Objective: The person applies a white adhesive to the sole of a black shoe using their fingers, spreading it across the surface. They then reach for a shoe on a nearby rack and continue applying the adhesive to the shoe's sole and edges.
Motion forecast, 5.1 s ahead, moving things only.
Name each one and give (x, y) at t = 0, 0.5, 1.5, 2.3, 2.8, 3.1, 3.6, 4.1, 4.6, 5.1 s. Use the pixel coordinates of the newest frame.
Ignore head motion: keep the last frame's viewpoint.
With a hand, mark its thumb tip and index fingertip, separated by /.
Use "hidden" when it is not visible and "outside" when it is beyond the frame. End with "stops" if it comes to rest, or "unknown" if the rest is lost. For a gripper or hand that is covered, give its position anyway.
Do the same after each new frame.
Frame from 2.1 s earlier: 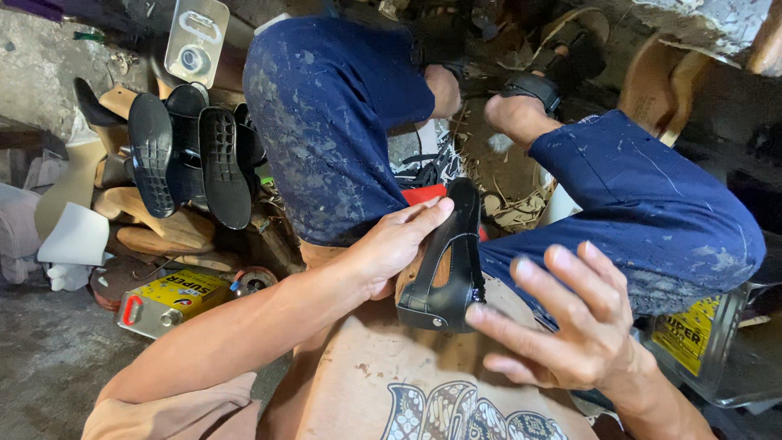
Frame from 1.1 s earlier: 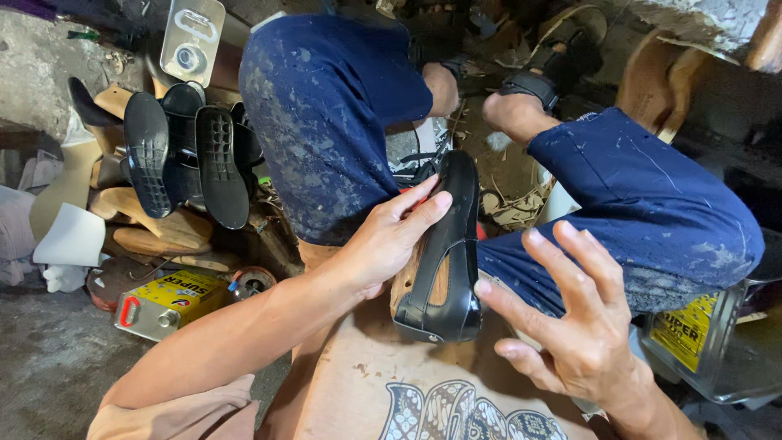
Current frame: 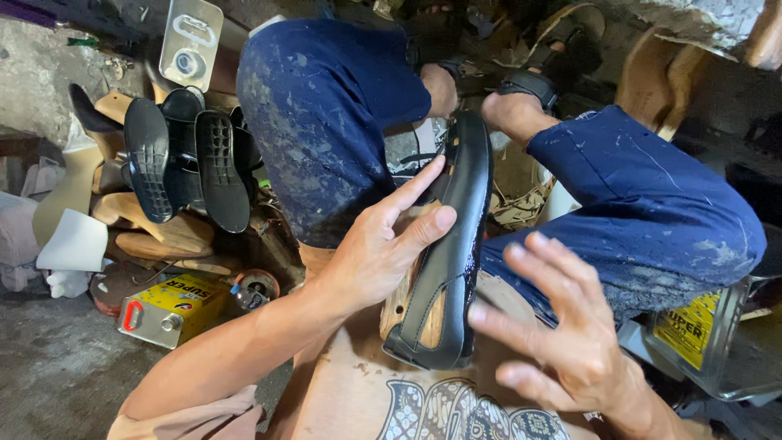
black leather shoe on a wooden last: (447, 244) (450, 247) (427, 200) (444, 202) (488, 232) (484, 229) (476, 225) (469, 224) (457, 215) (458, 214)
left hand: (448, 218)/(443, 163) (451, 228)/(447, 171) (411, 148)/(452, 138) (411, 214)/(417, 146) (449, 274)/(439, 187) (453, 259)/(438, 177) (464, 198)/(453, 160) (463, 164)/(464, 152) (453, 159)/(450, 150) (453, 164)/(450, 150)
right hand: (510, 375)/(477, 314) (507, 355)/(472, 304) (591, 4)/outside (634, 273)/(681, 164) (607, 320)/(633, 237) (585, 319)/(593, 261) (587, 269)/(606, 194) (523, 240)/(543, 193) (537, 287)/(526, 222) (528, 253)/(531, 191)

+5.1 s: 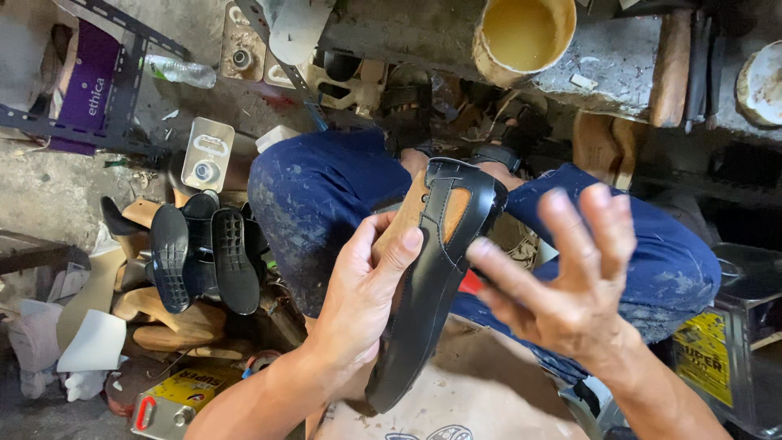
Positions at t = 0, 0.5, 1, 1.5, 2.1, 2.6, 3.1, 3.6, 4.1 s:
black leather shoe on a wooden last: (428, 275) (430, 278) (440, 281) (439, 287) (437, 297) (442, 300) (419, 291) (418, 289) (417, 248)
left hand: (414, 238)/(418, 225) (418, 247)/(418, 227) (416, 278)/(412, 240) (409, 298)/(404, 248) (399, 315)/(401, 263) (403, 321)/(399, 267) (417, 253)/(417, 242) (420, 250)/(422, 246) (384, 195)/(406, 213)
right hand: (484, 301)/(477, 252) (501, 293)/(492, 246) (539, 323)/(518, 264) (542, 351)/(518, 290) (532, 381)/(501, 322) (536, 383)/(499, 320) (567, 259)/(615, 189) (518, 269)/(534, 224) (466, 294)/(462, 236)

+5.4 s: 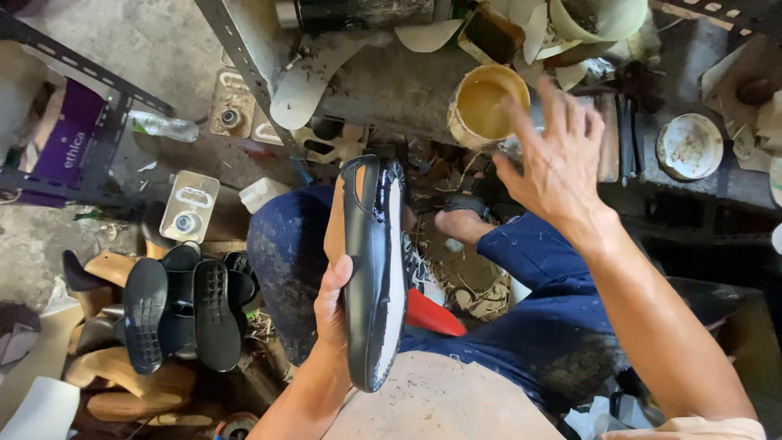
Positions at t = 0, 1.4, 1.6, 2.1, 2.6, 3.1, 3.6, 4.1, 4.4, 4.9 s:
black leather shoe on a wooden last: (369, 269) (451, 320) (443, 318) (441, 318) (443, 317) (438, 312) (425, 299) (420, 297) stops
left hand: (346, 267)/(379, 251) (436, 360)/(445, 295) (426, 350)/(436, 300) (425, 347)/(439, 299) (423, 344)/(432, 301) (420, 338)/(436, 300) (409, 320)/(414, 281) (404, 299)/(411, 274) (405, 294)/(420, 275) (403, 283)/(411, 272)
right hand: (502, 162)/(511, 111) (503, 371)/(483, 317) (511, 386)/(486, 334) (488, 370)/(469, 321) (488, 399)/(466, 347) (481, 431)/(458, 381) outside/(452, 409) outside/(441, 400) (465, 409)/(445, 360) (464, 430)/(440, 386)

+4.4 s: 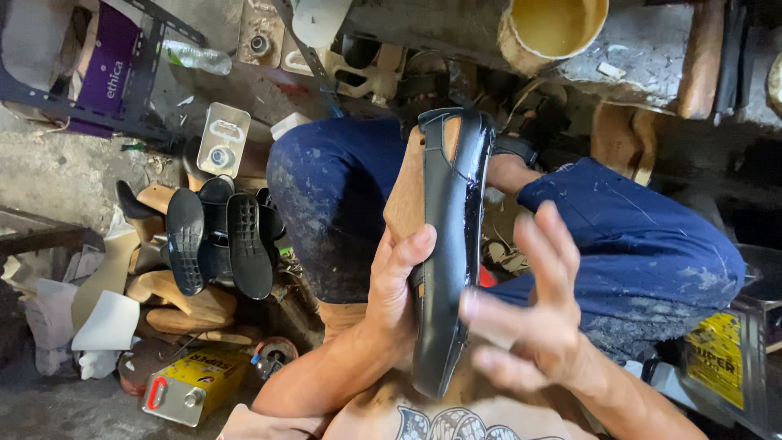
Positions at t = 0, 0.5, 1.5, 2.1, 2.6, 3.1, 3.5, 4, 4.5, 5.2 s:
black leather shoe on a wooden last: (445, 244) (441, 243) (441, 245) (448, 267) (456, 287) (454, 292) (452, 291) (449, 294) (449, 288) (453, 284)
left hand: (429, 236)/(448, 218) (429, 225)/(440, 214) (431, 209)/(448, 195) (437, 214)/(455, 230) (440, 238)/(439, 254) (437, 245)/(438, 255) (435, 244)/(437, 258) (434, 246)/(435, 262) (438, 243)/(454, 261) (451, 243)/(453, 226)
right hand: (486, 363)/(468, 310) (483, 383)/(460, 336) (483, 392)/(456, 348) (476, 363)/(470, 336) (484, 369)/(469, 324) (482, 360)/(477, 341) (474, 351)/(486, 335) (501, 383)/(471, 322) (517, 406)/(476, 346) (538, 313)/(561, 246)

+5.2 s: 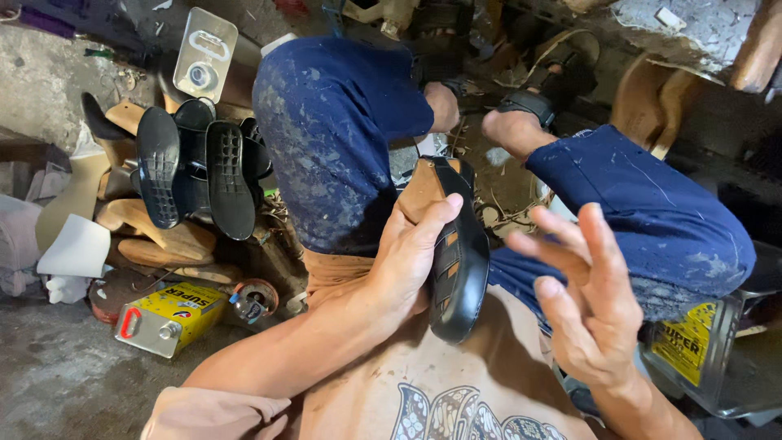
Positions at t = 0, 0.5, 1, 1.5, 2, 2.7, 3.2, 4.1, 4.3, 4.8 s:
black leather shoe on a wooden last: (455, 248) (449, 246) (454, 222) (464, 208) (457, 206) (422, 198) (417, 222) (497, 189) (490, 182) (482, 174)
left hand: (458, 203)/(462, 185) (446, 193)/(448, 210) (445, 172)/(457, 185) (462, 165)/(458, 183) (456, 163)/(456, 180) (404, 155)/(455, 174) (397, 172)/(474, 197) (459, 158)/(489, 158) (455, 149)/(483, 157) (453, 132)/(468, 170)
right hand: (547, 290)/(588, 219) (499, 378)/(473, 388) (535, 278)/(537, 215) (572, 230)/(620, 177) (498, 270)/(498, 225) (589, 51)/outside (694, 35)/outside (576, 224)/(606, 169) (577, 204)/(611, 149) (602, 160)/(666, 86)

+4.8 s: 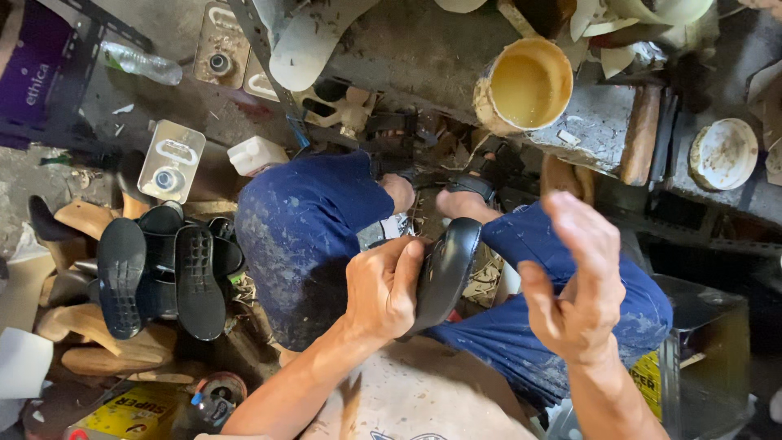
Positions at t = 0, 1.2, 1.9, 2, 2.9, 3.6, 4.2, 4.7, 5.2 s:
black leather shoe on a wooden last: (442, 279) (433, 265) (435, 264) (435, 264) (456, 278) (459, 283) (460, 283) (464, 296) (462, 289)
left hand: (414, 249)/(429, 272) (408, 234)/(398, 273) (412, 234)/(405, 268) (410, 231)/(404, 268) (432, 247)/(421, 280) (433, 253)/(421, 287) (430, 256)/(420, 286) (438, 271)/(450, 267) (439, 259)/(421, 293)
right hand: (531, 272)/(563, 223) (539, 193)/(551, 167) (517, 131)/(553, 98) (530, 149)/(557, 101) (497, 307)/(497, 262) (502, 325)/(494, 284) (480, 344)/(474, 316) (512, 348)/(504, 305) (555, 275)/(606, 211)

